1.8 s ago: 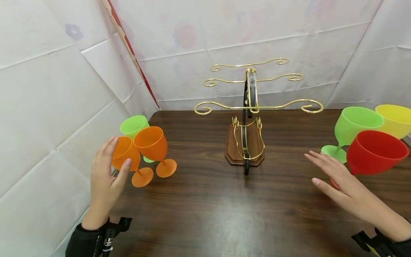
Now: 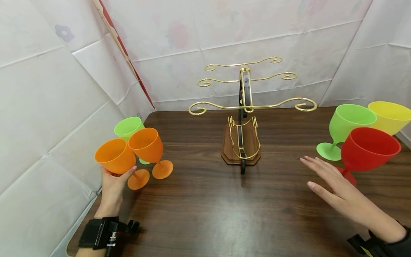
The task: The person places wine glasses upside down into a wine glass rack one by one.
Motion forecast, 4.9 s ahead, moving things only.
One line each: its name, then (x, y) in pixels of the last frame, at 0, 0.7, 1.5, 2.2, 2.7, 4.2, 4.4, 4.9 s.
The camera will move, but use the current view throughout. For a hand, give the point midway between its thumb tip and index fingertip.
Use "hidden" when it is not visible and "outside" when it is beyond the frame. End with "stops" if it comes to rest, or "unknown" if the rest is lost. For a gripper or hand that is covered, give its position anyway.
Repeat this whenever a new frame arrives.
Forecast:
orange plastic wine glass: (120, 161) (114, 159) (122, 159) (154, 165) (181, 165) (242, 173) (243, 173) (254, 180)
left hand: (119, 162) (113, 160) (123, 161) (155, 169) (183, 171) (242, 177) (242, 178) (250, 182)
right hand: (300, 173) (300, 173) (299, 174) (295, 176) (292, 178) (279, 181) (276, 177) (256, 182)

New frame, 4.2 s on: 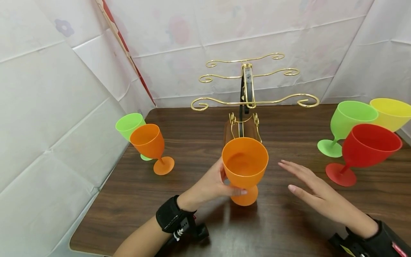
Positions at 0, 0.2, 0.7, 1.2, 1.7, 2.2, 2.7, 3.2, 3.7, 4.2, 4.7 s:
orange plastic wine glass: (245, 169) (245, 169) (256, 176) (258, 174) (259, 183) (257, 189) (256, 190) (253, 181) (253, 177) (257, 174) (253, 174)
left hand: (243, 174) (244, 174) (252, 178) (252, 178) (237, 166) (241, 177) (242, 180) (240, 177) (240, 176) (241, 177) (242, 180)
right hand: (280, 177) (277, 174) (257, 178) (256, 177) (261, 183) (256, 191) (255, 193) (269, 189) (254, 182) (257, 180) (253, 180)

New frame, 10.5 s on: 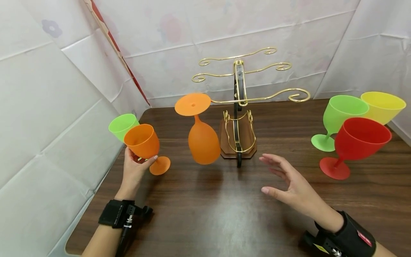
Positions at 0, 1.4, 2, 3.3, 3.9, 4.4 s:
orange plastic wine glass: (145, 145) (156, 155) (167, 161) (222, 166) (241, 170) (252, 175)
left hand: (140, 148) (154, 158) (164, 166) (218, 170) (235, 172) (244, 176)
right hand: (257, 173) (258, 172) (257, 173) (256, 175) (254, 176) (249, 177)

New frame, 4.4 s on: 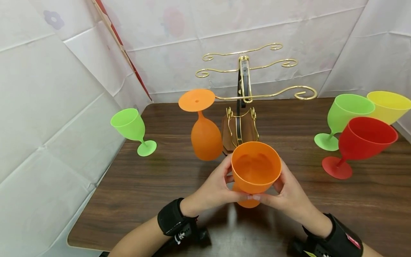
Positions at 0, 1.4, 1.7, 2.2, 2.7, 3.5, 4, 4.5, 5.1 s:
orange plastic wine glass: (255, 173) (247, 191) (245, 191) (246, 177) (246, 173) (271, 144) (279, 127) (288, 123) (297, 121)
left hand: (246, 174) (238, 173) (235, 174) (234, 170) (235, 175) (223, 173) stops
right hand: (251, 175) (246, 192) (256, 196) (255, 173) (246, 179) (270, 152) (277, 133) (286, 129) (294, 130)

